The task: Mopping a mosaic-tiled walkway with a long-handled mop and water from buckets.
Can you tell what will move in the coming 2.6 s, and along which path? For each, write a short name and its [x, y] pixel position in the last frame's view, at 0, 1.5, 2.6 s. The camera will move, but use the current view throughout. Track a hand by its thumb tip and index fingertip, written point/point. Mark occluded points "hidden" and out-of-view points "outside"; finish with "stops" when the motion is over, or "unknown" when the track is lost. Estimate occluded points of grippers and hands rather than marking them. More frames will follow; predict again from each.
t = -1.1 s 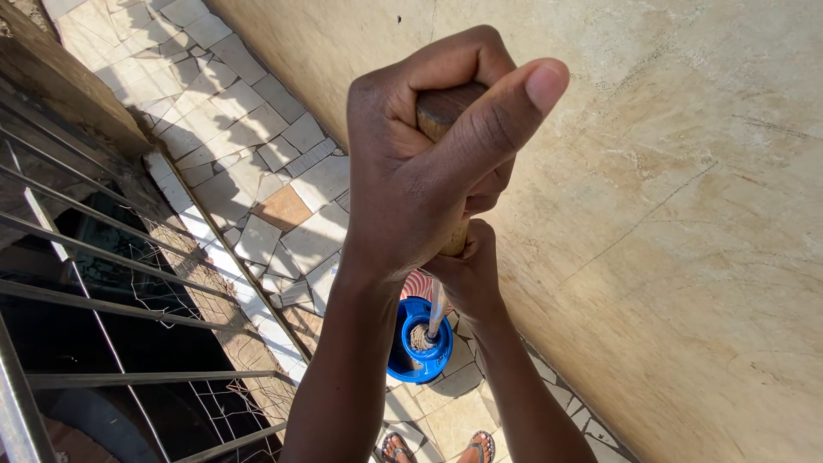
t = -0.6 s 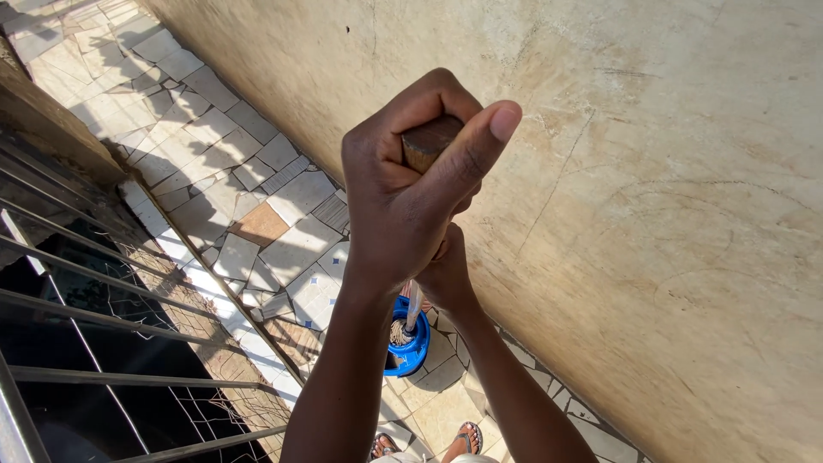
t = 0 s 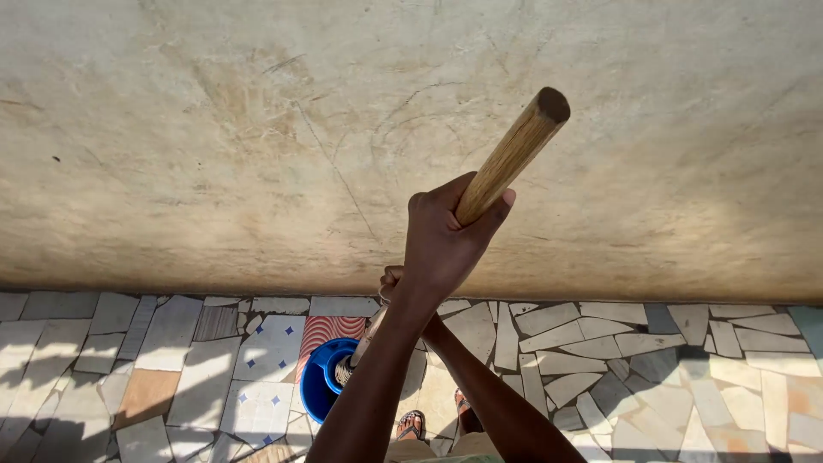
wooden-handled string mop: [409, 283] outside outside
left hand: [513, 196]/[495, 221] outside outside
right hand: [379, 290]/[399, 293] outside outside

